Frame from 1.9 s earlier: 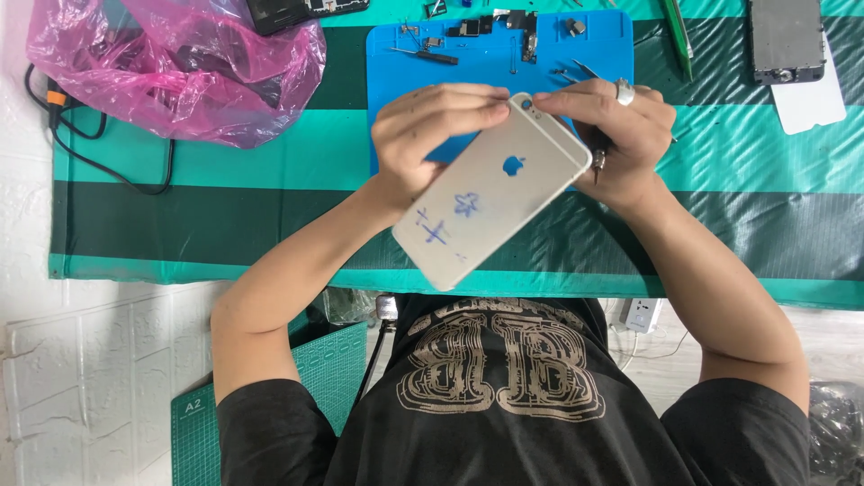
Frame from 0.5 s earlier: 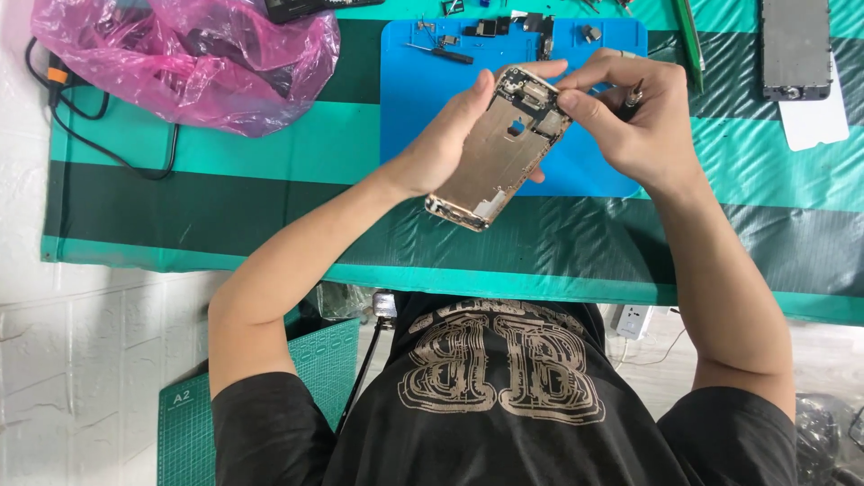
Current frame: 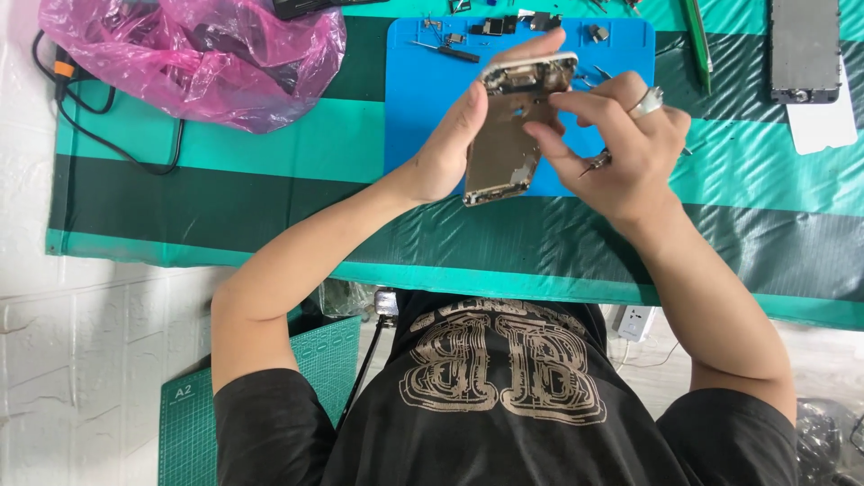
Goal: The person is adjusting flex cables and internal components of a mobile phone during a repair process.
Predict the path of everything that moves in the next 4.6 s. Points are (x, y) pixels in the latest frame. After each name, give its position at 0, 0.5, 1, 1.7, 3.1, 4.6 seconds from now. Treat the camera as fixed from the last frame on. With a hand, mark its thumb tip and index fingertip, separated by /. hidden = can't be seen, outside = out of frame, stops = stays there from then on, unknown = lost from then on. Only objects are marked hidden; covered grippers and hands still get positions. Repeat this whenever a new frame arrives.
gold phone rear housing: (513, 130) (519, 142) stops
black and silver precision screwdriver: (603, 158) (608, 161) (602, 175) (596, 186) (594, 180) (605, 173)
left hand: (481, 90)/(540, 64) (494, 106)/(571, 57) (493, 107)/(570, 56) (493, 109)/(570, 59) (496, 115)/(572, 73) (493, 112)/(571, 69)
right hand: (529, 115)/(559, 100) (550, 103)/(558, 105) (550, 118)/(558, 118) (547, 133)/(557, 133) (539, 124)/(556, 111) (564, 121)/(573, 122)

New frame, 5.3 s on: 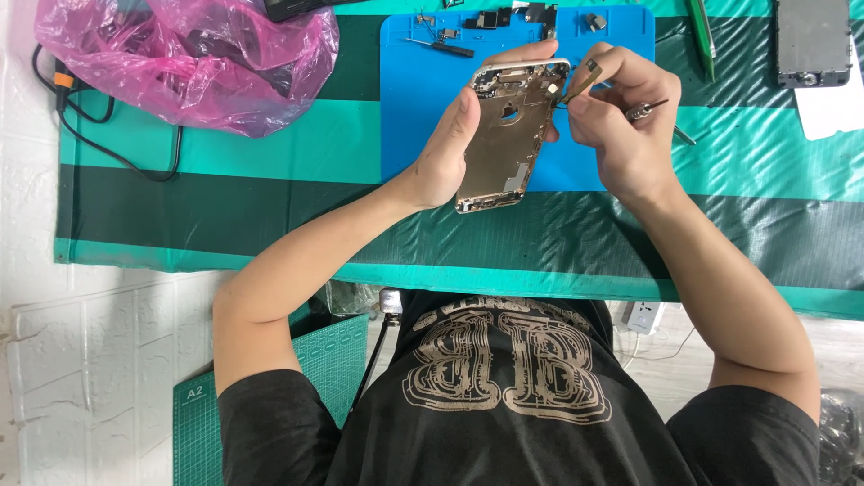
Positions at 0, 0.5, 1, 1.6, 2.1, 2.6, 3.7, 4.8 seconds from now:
gold phone rear housing: (508, 136) (504, 134) (500, 128) (501, 126) (487, 108) (495, 116) (522, 111) (537, 90)
black and silver precision screwdriver: (632, 115) (627, 115) (613, 131) (618, 129) (603, 107) (590, 84) (562, 108) (556, 99)
left hand: (473, 96)/(546, 53) (467, 94)/(541, 48) (459, 87)/(536, 37) (531, 125)/(535, 42) (523, 111)/(521, 40) (532, 140)/(499, 22) (549, 169)/(484, 63) (551, 154)/(504, 54)
right hand: (574, 96)/(576, 96) (568, 98)/(569, 96) (544, 108)/(557, 112) (563, 103)/(565, 102) (599, 95)/(602, 55) (577, 80)/(550, 85) (540, 105)/(534, 87) (548, 92)/(545, 100)

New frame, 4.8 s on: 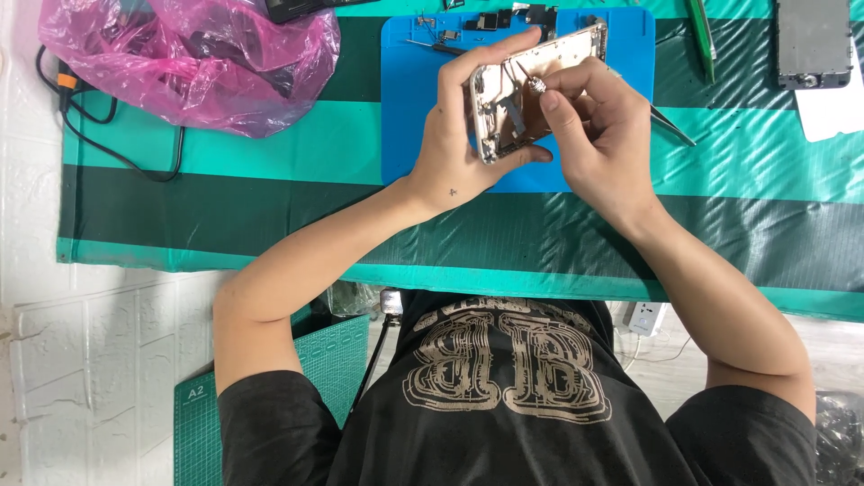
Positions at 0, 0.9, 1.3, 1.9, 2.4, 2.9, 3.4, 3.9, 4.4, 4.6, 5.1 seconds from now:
gold phone rear housing: (537, 92) (532, 98) (530, 98) (529, 98) (529, 97) (482, 104) (481, 108) (483, 113) (484, 115) (484, 115) (492, 117)
black and silver precision screwdriver: (556, 100) (535, 114) (533, 115) (533, 114) (534, 113) (592, 81) (568, 85) (532, 94) (539, 83) (538, 84) (532, 91)
left hand: (551, 155)/(505, 56) (545, 150)/(506, 82) (545, 149)/(503, 84) (546, 150)/(504, 82) (548, 148)/(501, 72) (495, 78)/(516, 46) (502, 91)/(519, 84) (508, 91)/(517, 97) (510, 96)/(519, 106) (510, 97)/(519, 106) (501, 124)/(526, 93)
right hand: (549, 93)/(545, 101) (525, 114)/(538, 116) (525, 115)/(537, 115) (523, 115)/(536, 115) (528, 111)/(537, 111) (569, 79)/(581, 72) (545, 91)/(568, 69) (518, 105)/(544, 93) (521, 90)/(558, 76) (520, 91)/(556, 77) (509, 101)/(545, 84)

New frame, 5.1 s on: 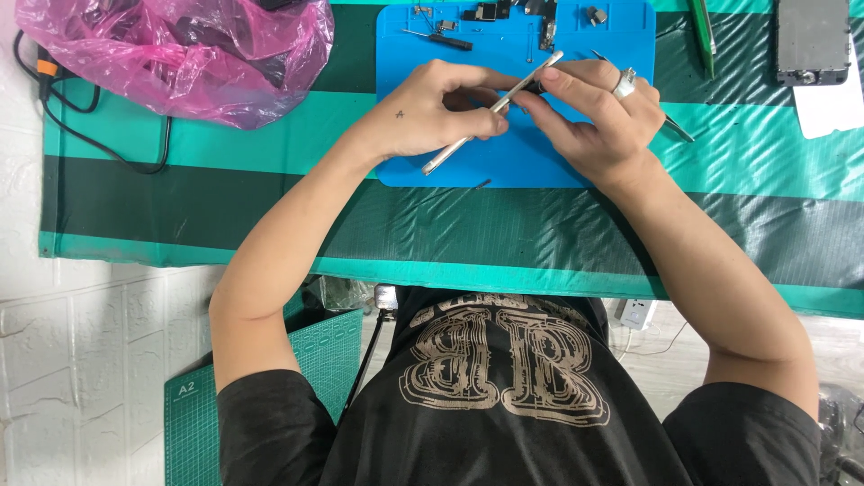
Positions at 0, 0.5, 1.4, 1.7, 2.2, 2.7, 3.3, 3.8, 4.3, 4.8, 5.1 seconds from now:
right hand: (511, 95)/(549, 79) (516, 83)/(546, 73) (513, 80)/(547, 60) (518, 88)/(546, 62) (506, 97)/(542, 65) (513, 92)/(534, 49) (515, 92)/(543, 52) (503, 97)/(546, 58) (506, 95)/(540, 56) stops

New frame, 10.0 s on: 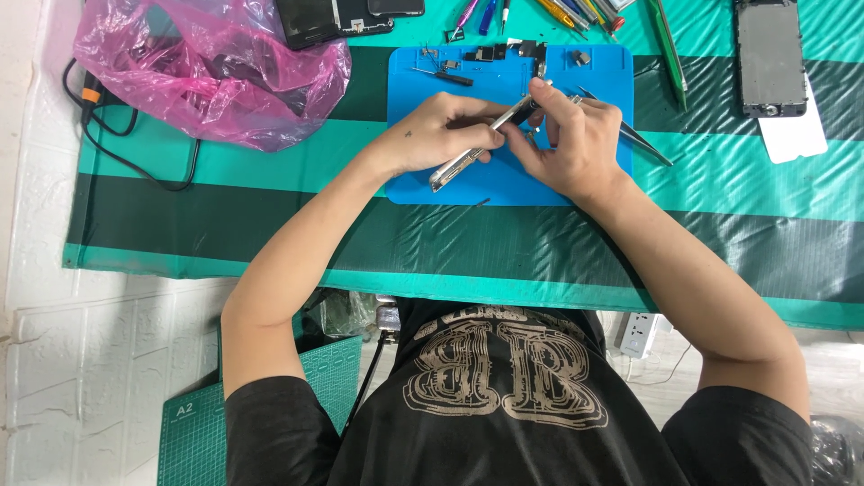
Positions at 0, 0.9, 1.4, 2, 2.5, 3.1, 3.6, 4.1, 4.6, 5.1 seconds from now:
black and silver precision screwdriver: (524, 111) (526, 109) (538, 103) (561, 83) (573, 71) (566, 87) (557, 96) (548, 98) stops
right hand: (503, 124)/(535, 87) (506, 117)/(532, 84) (512, 111)/(550, 74) (539, 87)/(586, 43) (558, 69)/(590, 32) (567, 78)/(577, 26) (527, 105)/(577, 64) (517, 112)/(562, 71) stops

